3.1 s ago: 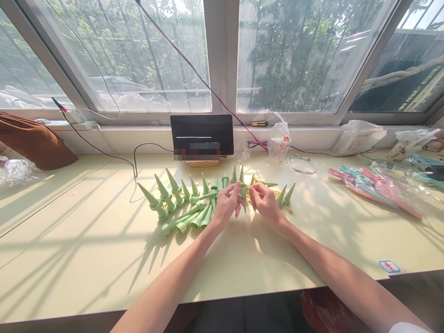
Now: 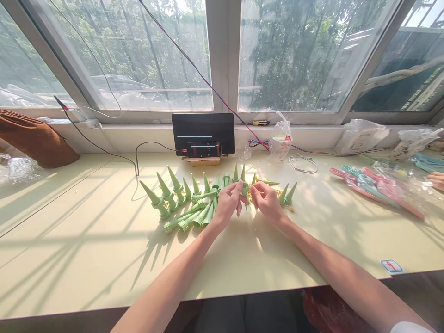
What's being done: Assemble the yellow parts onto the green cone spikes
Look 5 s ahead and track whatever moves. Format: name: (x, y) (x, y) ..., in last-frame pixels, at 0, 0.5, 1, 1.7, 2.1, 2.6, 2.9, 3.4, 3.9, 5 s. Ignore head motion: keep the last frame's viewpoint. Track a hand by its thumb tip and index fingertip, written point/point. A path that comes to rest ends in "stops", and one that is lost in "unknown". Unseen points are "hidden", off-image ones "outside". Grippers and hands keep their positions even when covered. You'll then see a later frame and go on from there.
left hand: (244, 182)/(249, 188) (242, 181)/(248, 188) (243, 182)/(247, 191) (239, 180)/(247, 186) (239, 180)/(247, 186) (240, 181)/(246, 191) (241, 181)/(246, 189) (241, 181)/(247, 189) (242, 182)/(248, 187) (238, 179)/(243, 196)

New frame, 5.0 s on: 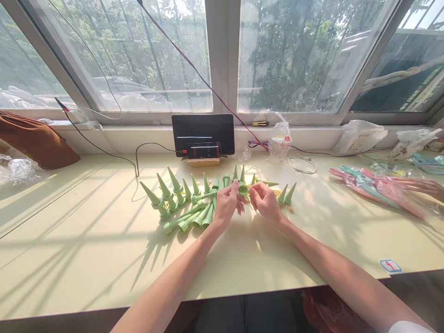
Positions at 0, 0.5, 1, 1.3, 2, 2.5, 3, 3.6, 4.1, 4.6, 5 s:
left hand: (238, 180)/(243, 197) (241, 182)/(242, 197) (242, 184)/(241, 197) (242, 184)/(241, 196) (243, 185)/(242, 187) (247, 187)/(243, 185) (251, 190)/(246, 184) stops

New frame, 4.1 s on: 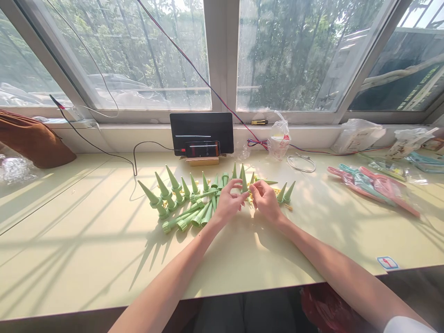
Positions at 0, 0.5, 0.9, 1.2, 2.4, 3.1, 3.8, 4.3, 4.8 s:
green cone spike: (244, 183) (244, 184) (243, 184) (243, 183) (243, 186) (243, 190) (244, 189) (246, 191) (248, 193)
left hand: (251, 192)/(244, 184) (250, 192)/(244, 184) (250, 192)/(244, 183) (250, 192)/(244, 182) (242, 180)/(241, 187) (241, 180)/(241, 189) (244, 181)/(245, 187) (247, 184)/(247, 190) (250, 186)/(247, 186)

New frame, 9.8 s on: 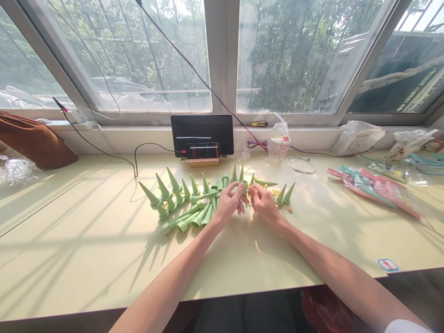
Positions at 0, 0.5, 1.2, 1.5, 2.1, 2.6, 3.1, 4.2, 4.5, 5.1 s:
left hand: (246, 184)/(246, 185) (246, 184)/(247, 183) (242, 181)/(248, 183) (242, 182)/(249, 184) (246, 186)/(250, 186) (248, 188)/(245, 182) (249, 190)/(248, 185) stops

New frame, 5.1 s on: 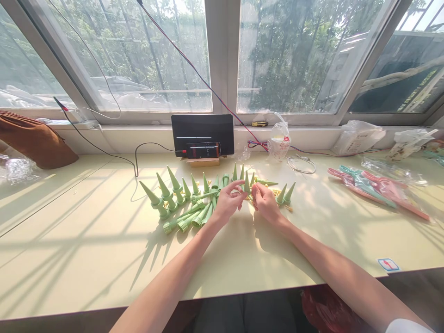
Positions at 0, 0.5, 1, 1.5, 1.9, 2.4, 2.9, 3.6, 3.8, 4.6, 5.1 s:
green cone spike: (247, 185) (247, 186) (245, 186) (242, 190) (242, 189) (242, 189) (243, 190) (242, 190) (242, 191) (245, 194) (249, 197)
left hand: (250, 192)/(246, 183) (249, 193)/(246, 183) (243, 183)/(242, 191) (240, 181)/(241, 204) (239, 180)/(243, 202) (239, 181)/(243, 203) (241, 186)/(247, 200) (243, 185)/(245, 201) (243, 185)/(245, 200) (247, 187)/(248, 202) (250, 189)/(249, 203)

